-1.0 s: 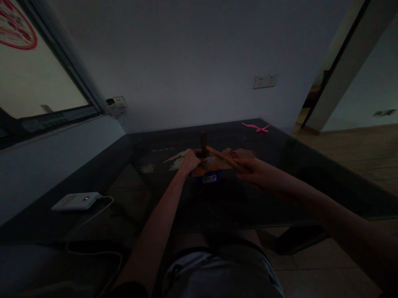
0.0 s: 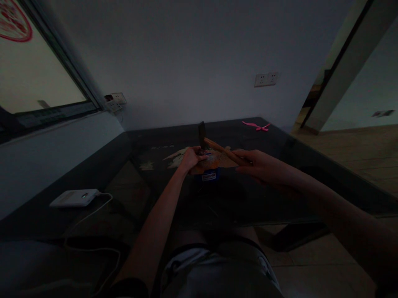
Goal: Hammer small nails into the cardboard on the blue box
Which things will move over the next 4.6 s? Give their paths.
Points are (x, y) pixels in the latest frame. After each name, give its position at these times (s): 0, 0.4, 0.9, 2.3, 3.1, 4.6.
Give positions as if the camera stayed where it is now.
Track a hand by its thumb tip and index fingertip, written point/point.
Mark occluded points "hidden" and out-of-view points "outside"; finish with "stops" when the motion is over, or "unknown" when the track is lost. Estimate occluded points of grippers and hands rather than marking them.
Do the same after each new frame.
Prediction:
wooden-handled hammer: (223, 150) (223, 149) (225, 149) (265, 179) (257, 189) (226, 149)
small metal nail: hidden hidden hidden hidden (209, 171) (208, 157)
left hand: (208, 157)/(206, 154) (208, 157)/(206, 154) (207, 157)/(206, 154) (213, 210)/(216, 207) (208, 172)/(210, 170) (209, 156)/(207, 154)
right hand: (236, 171)/(224, 161) (237, 171)/(226, 158) (237, 173)/(227, 160) (282, 215)/(267, 198) (269, 224)/(261, 208) (241, 168)/(230, 160)

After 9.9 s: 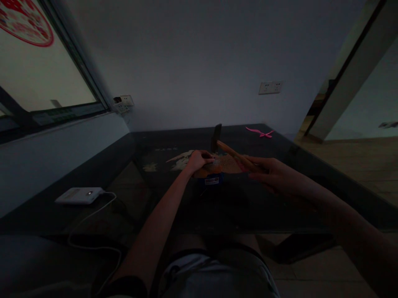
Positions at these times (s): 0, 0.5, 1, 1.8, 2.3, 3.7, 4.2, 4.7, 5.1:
wooden-handled hammer: (233, 153) (232, 153) (231, 155) (250, 164) (268, 197) hidden (253, 202) (254, 183) (256, 166)
small metal nail: (213, 161) (213, 161) (212, 161) (212, 159) (200, 158) (214, 152) (214, 159) stops
left hand: (213, 161)/(212, 159) (213, 160)/(212, 159) (213, 161)/(212, 159) (215, 160)/(214, 157) (199, 158)/(200, 156) (215, 152)/(213, 150) (216, 158)/(213, 157) stops
right hand: (247, 177)/(237, 164) (246, 177)/(236, 163) (245, 179)/(235, 163) (261, 193)/(256, 176) (280, 239)/(272, 221) unknown

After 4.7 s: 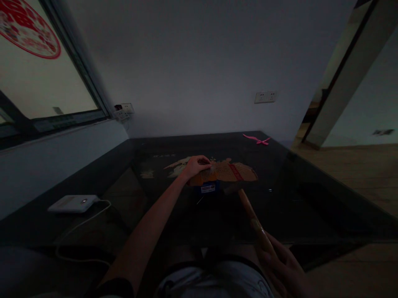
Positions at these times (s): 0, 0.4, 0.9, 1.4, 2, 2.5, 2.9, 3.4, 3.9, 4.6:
wooden-handled hammer: (249, 191) (250, 174) (228, 161) (229, 154) (227, 162) (227, 165) (227, 165) (228, 163) (229, 159) (228, 166)

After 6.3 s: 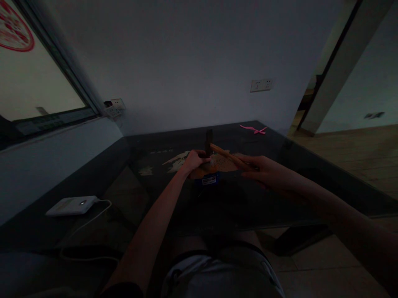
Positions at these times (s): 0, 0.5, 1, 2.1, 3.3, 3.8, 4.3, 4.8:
wooden-handled hammer: (227, 155) (229, 151) (228, 151) (227, 157) (261, 180) (255, 193) (255, 195) (250, 196)
small metal nail: (201, 194) (201, 194) (201, 194) (201, 194) (201, 194) (201, 191) (204, 197) (209, 148)
left hand: (210, 160)/(210, 158) (210, 159)/(209, 158) (210, 159)/(209, 158) (211, 160)/(210, 157) (191, 163)/(192, 162) (202, 194)/(200, 192) (201, 201)/(206, 199) (208, 148)/(207, 149)
right hand: (242, 176)/(230, 160) (244, 175)/(234, 159) (242, 175)/(231, 158) (239, 178)/(229, 164) (277, 216)/(267, 197) (267, 227)/(258, 209) (268, 228)/(260, 211) (263, 230)/(255, 211)

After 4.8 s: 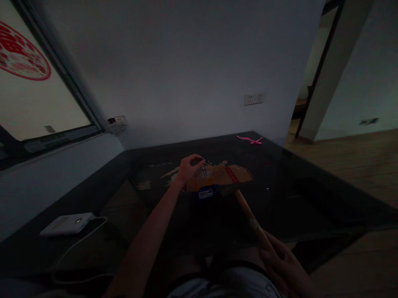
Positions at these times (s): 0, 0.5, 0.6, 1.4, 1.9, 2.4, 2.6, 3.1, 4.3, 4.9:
wooden-handled hammer: (247, 210) (244, 211) (244, 211) (238, 178) (234, 163) (224, 163) (222, 165) (224, 170) (223, 172) (225, 167)
small metal nail: (204, 162) (207, 170) stops
left hand: (204, 162)/(203, 163) (208, 170)/(207, 170) stops
right hand: (261, 248)/(253, 227) (260, 249)/(255, 232) (260, 249)/(254, 232) (251, 206)/(246, 190) (246, 188)/(238, 171) (237, 185)/(228, 174) (237, 187)/(227, 176) (238, 191)/(226, 178) (238, 194)/(228, 179) (238, 191)/(228, 175)

